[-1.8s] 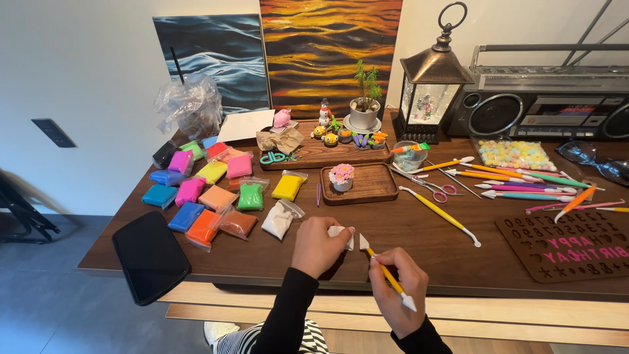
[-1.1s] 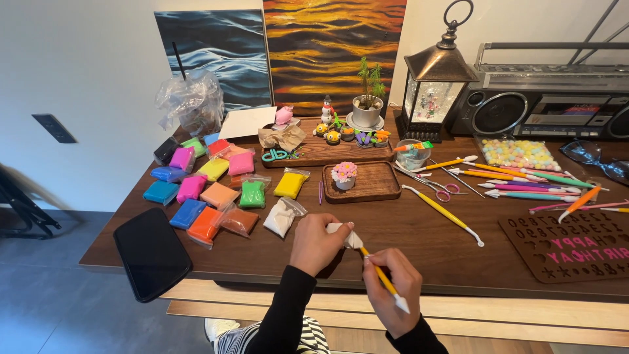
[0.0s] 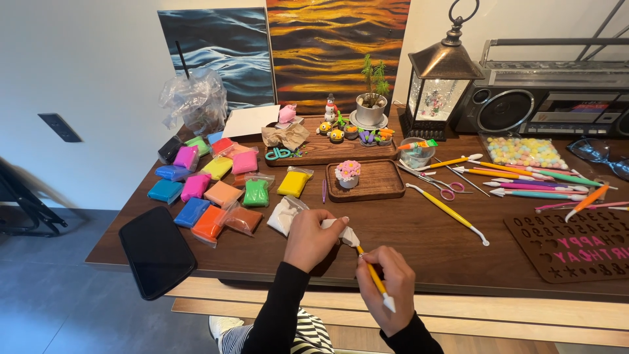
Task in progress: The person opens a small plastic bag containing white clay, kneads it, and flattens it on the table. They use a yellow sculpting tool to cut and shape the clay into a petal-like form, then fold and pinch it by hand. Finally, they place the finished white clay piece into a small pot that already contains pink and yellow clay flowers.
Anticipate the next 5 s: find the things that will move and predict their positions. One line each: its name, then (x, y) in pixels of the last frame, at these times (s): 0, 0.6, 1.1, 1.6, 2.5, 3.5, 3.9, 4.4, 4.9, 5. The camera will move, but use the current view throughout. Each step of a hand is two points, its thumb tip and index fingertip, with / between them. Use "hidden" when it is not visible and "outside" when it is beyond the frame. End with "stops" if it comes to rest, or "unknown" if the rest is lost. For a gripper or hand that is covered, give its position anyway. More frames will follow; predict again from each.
yellow sculpting tool with white blade tips: (374, 275) (410, 241) (411, 187) stops
white clay strip: (340, 231) (335, 220) (357, 221) (358, 219) (362, 222) (367, 222) (371, 218) stops
left hand: (346, 216)/(339, 234) (330, 208)/(327, 218) (363, 217)/(360, 214) (360, 216)/(357, 211) (353, 218)/(348, 218) (360, 219)/(360, 217) (367, 220)/(370, 215) (358, 218)/(358, 212) (363, 222)/(363, 215) (366, 224)/(364, 216)
right hand: (364, 259)/(367, 268) (414, 244)/(398, 230) (372, 233)/(368, 209) (369, 228)/(369, 224) (382, 232)/(363, 219) (375, 221)/(373, 219) (381, 214)/(380, 214) (381, 224)/(379, 216) stops

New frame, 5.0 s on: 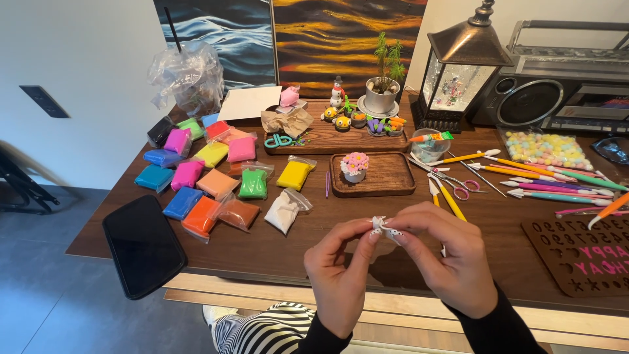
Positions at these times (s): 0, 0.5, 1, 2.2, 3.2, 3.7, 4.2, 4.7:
white clay strip: (379, 224) (389, 231) (386, 231) (393, 232) (392, 234) (399, 235) stops
left hand: (376, 234)/(374, 225) (382, 240)/(377, 233) (385, 238)/(380, 231) (392, 244)/(381, 235) (390, 242)/(379, 235) (396, 246)/(385, 237) (394, 241)/(387, 238) (398, 239)/(391, 234)
right hand: (396, 233)/(389, 229) (401, 226)/(404, 219) (399, 232)/(398, 226) (411, 238)/(432, 213) (414, 242)/(416, 233) (416, 236)/(416, 231) (415, 232)/(413, 224) (414, 239)/(413, 228)

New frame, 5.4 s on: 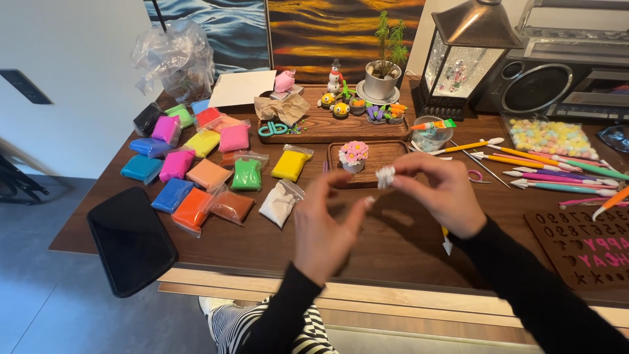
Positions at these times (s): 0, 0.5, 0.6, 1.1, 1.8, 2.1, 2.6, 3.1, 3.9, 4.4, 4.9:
white clay strip: (385, 177) (366, 168) (367, 168) (367, 168) (374, 165) (382, 160) (386, 160) (372, 159) (378, 159) (384, 161) (403, 141)
small pot of pink clay flowers: (353, 155) (354, 156) (354, 155) (355, 157) (355, 151) (351, 148) (359, 147) (353, 149) (360, 150) (362, 149) (350, 143)
left hand: (367, 201)/(349, 173) (357, 174)/(338, 131) (358, 173)/(340, 132) (359, 175)/(346, 134) (359, 172)/(349, 127) (358, 169)/(343, 125) (378, 168)/(349, 136) (369, 169)/(343, 147) (378, 169)/(351, 153) (385, 171)/(356, 152) (371, 162)/(347, 143)
right hand: (393, 183)/(390, 173) (371, 171)/(369, 161) (370, 172)/(368, 162) (371, 175)/(370, 165) (378, 168)/(378, 161) (383, 165)/(384, 156) (389, 166)/(390, 157) (371, 172)/(379, 170) (374, 171)/(381, 160) (389, 165)/(383, 160) (409, 149)/(404, 140)

